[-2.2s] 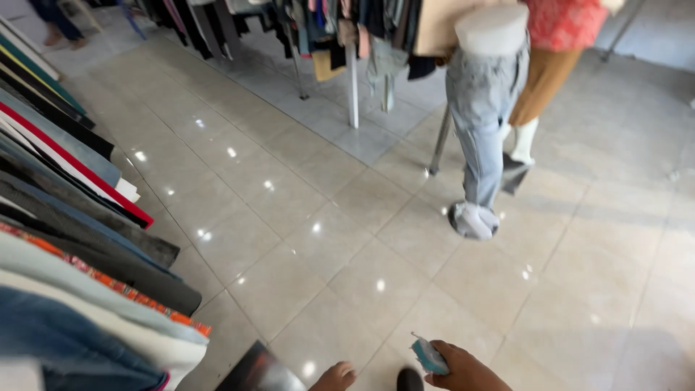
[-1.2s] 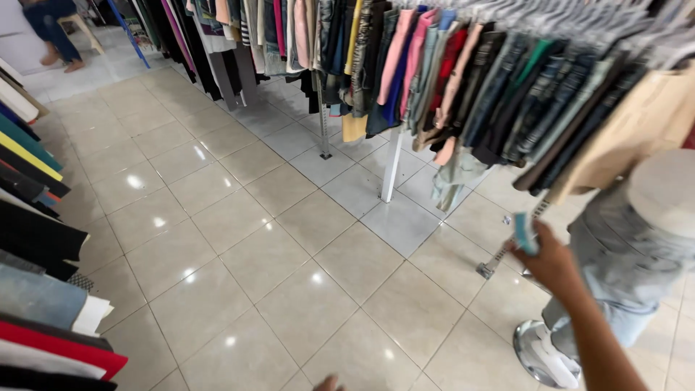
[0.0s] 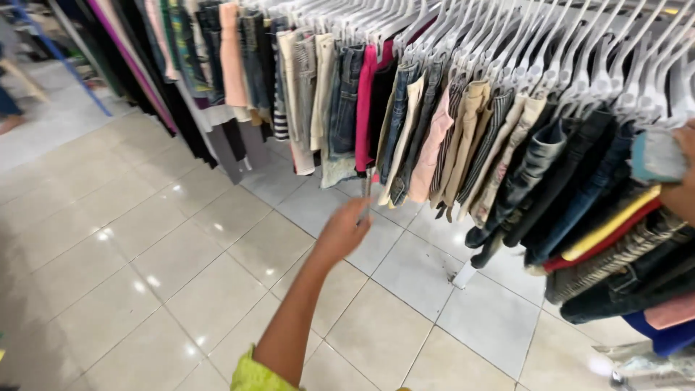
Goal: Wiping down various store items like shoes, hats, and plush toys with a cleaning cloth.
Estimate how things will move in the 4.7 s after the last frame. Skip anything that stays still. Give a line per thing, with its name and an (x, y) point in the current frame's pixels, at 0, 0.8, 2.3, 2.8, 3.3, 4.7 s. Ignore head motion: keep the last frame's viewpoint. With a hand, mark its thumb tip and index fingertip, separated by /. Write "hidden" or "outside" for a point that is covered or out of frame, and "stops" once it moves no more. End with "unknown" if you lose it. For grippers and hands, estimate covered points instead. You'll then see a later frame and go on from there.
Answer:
blue and pink cleaning sponge: (657, 156) (502, 67) (465, 90) (466, 109) (359, 54) (275, 38)
left hand: (372, 220)/(371, 200) (432, 129)/(422, 110) (382, 72)/(368, 46) (331, 76)/(312, 48) (315, 81)/(299, 48) (273, 59)/(260, 39)
right hand: (621, 165)/(636, 145) (500, 83)/(522, 72) (475, 96)/(481, 66) (467, 122)/(472, 89) (342, 58)/(349, 18) (289, 36)/(281, 16)

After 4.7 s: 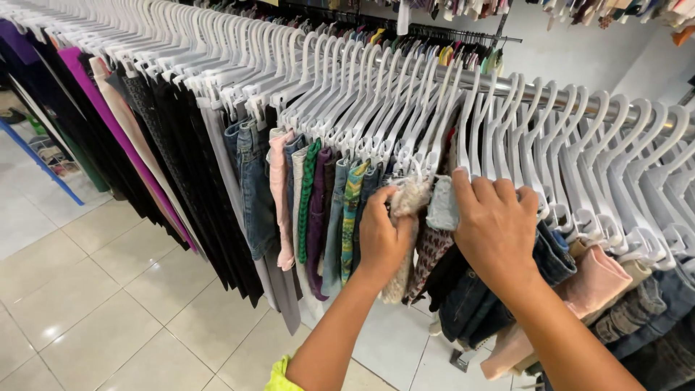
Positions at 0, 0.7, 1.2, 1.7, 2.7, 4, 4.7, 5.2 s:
blue and pink cleaning sponge: (443, 203) outside hidden hidden outside (285, 309) (292, 320) (213, 339)
navy Callaway cap: hidden hidden hidden hidden (375, 274) (244, 322) (256, 323) (259, 327)
left hand: (409, 214)/(394, 189) (402, 253)/(407, 225) (371, 282)/(380, 273) (352, 273)/(369, 266) (269, 321)/(295, 301) (196, 325)/(217, 321) (201, 327)/(222, 329) (196, 330)/(218, 331)
right hand: (473, 204)/(461, 172) (560, 64)/(589, 23) unknown

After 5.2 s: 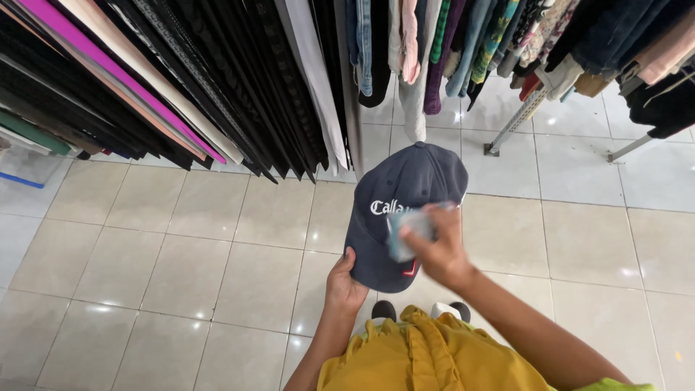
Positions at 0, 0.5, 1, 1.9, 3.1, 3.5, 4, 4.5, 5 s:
blue and pink cleaning sponge: (409, 234) (386, 241) (430, 188) (401, 252) (400, 245) (388, 296) (421, 206) (423, 227) (422, 220)
navy Callaway cap: (402, 212) (404, 210) (396, 224) (378, 220) (365, 252) (377, 256) (376, 275) (362, 268) (369, 233)
left hand: (348, 247)/(362, 238) (358, 251)/(359, 239) (364, 259)/(364, 245) (385, 219)/(401, 199) (348, 241)/(380, 229) (354, 252)/(386, 241) (341, 265)/(380, 253) (316, 253)/(340, 240) (348, 248)/(319, 240)
right hand: (421, 229)/(409, 217) (399, 247)/(377, 241) (436, 209)/(422, 192) (419, 242)/(404, 228) (414, 256)/(392, 227) (398, 294)/(376, 277) (424, 226)/(406, 201) (415, 241)/(397, 218) (400, 229)/(413, 211)

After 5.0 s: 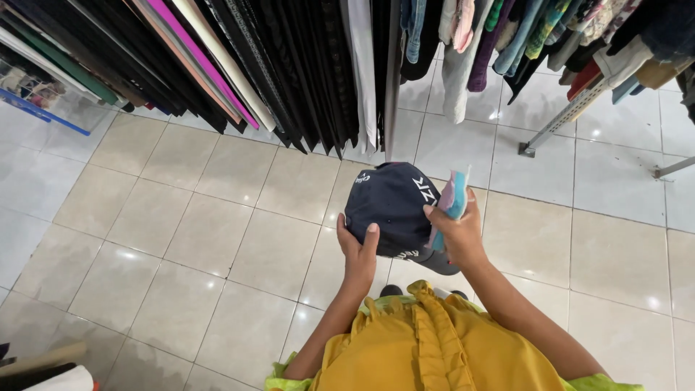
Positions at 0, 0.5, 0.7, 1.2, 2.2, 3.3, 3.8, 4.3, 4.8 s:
blue and pink cleaning sponge: (451, 206) (420, 276) (395, 292) (390, 256) (410, 276) (418, 218) (417, 205) (399, 189) (397, 228)
navy Callaway cap: (395, 213) (403, 218) (416, 215) (383, 225) (386, 237) (368, 187) (395, 176) (416, 178) (405, 180)
left hand: (372, 225)/(344, 214) (371, 233)/(383, 220) (387, 242)/(365, 215) (362, 244)/(358, 214) (352, 233)/(360, 223) (376, 236)/(365, 217) (378, 236)/(361, 202) (382, 240)/(369, 204) (375, 235)/(360, 201)
right hand: (427, 212)/(442, 197) (414, 272)/(419, 244) (408, 277)/(393, 262) (409, 260)/(391, 233) (420, 283)/(401, 257) (417, 225)/(447, 182) (438, 219)/(418, 187) (416, 222)/(396, 193) (419, 243)/(397, 224)

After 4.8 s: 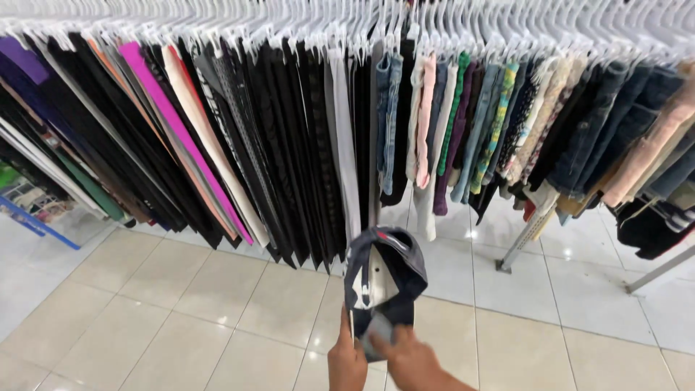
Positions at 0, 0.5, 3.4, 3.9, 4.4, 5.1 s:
blue and pink cleaning sponge: (377, 335) (386, 354) hidden hidden (617, 21) (439, 329)
navy Callaway cap: (382, 285) (362, 278) outside outside hidden hidden
black cap with white brim: hidden hidden outside outside outside (358, 295)
right hand: (399, 350)/(377, 330) (407, 359)/(384, 344) unknown

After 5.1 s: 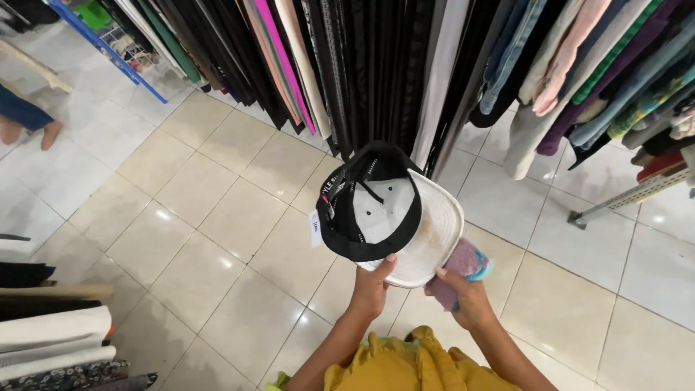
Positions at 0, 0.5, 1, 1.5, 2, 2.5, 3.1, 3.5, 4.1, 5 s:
blue and pink cleaning sponge: (460, 272) (422, 245) (386, 219) (354, 254) (373, 253) (410, 237) (353, 276) (372, 254) (391, 239) (346, 248)
black cap with white brim: (388, 217) (357, 220) (378, 224) (352, 215) (356, 211) (361, 219) (341, 240) (346, 257) (352, 266) (351, 239)
left hand: (394, 259)/(383, 235) (350, 271)/(343, 257) (357, 270)/(357, 254) (338, 251)/(341, 238) (344, 248)/(344, 231) (343, 253)/(350, 239) (326, 230)/(333, 220) (324, 228)/(339, 231) (327, 250)/(339, 243) (338, 256)/(350, 242)
right hand: (442, 272)/(441, 249) (368, 234)/(365, 206) (358, 236)/(367, 220) (360, 277)/(356, 247) (381, 274)/(374, 244) (373, 255)/(399, 236) (334, 316)/(354, 267) (375, 270)/(366, 236) (400, 252)/(384, 227) (365, 249)/(344, 231)

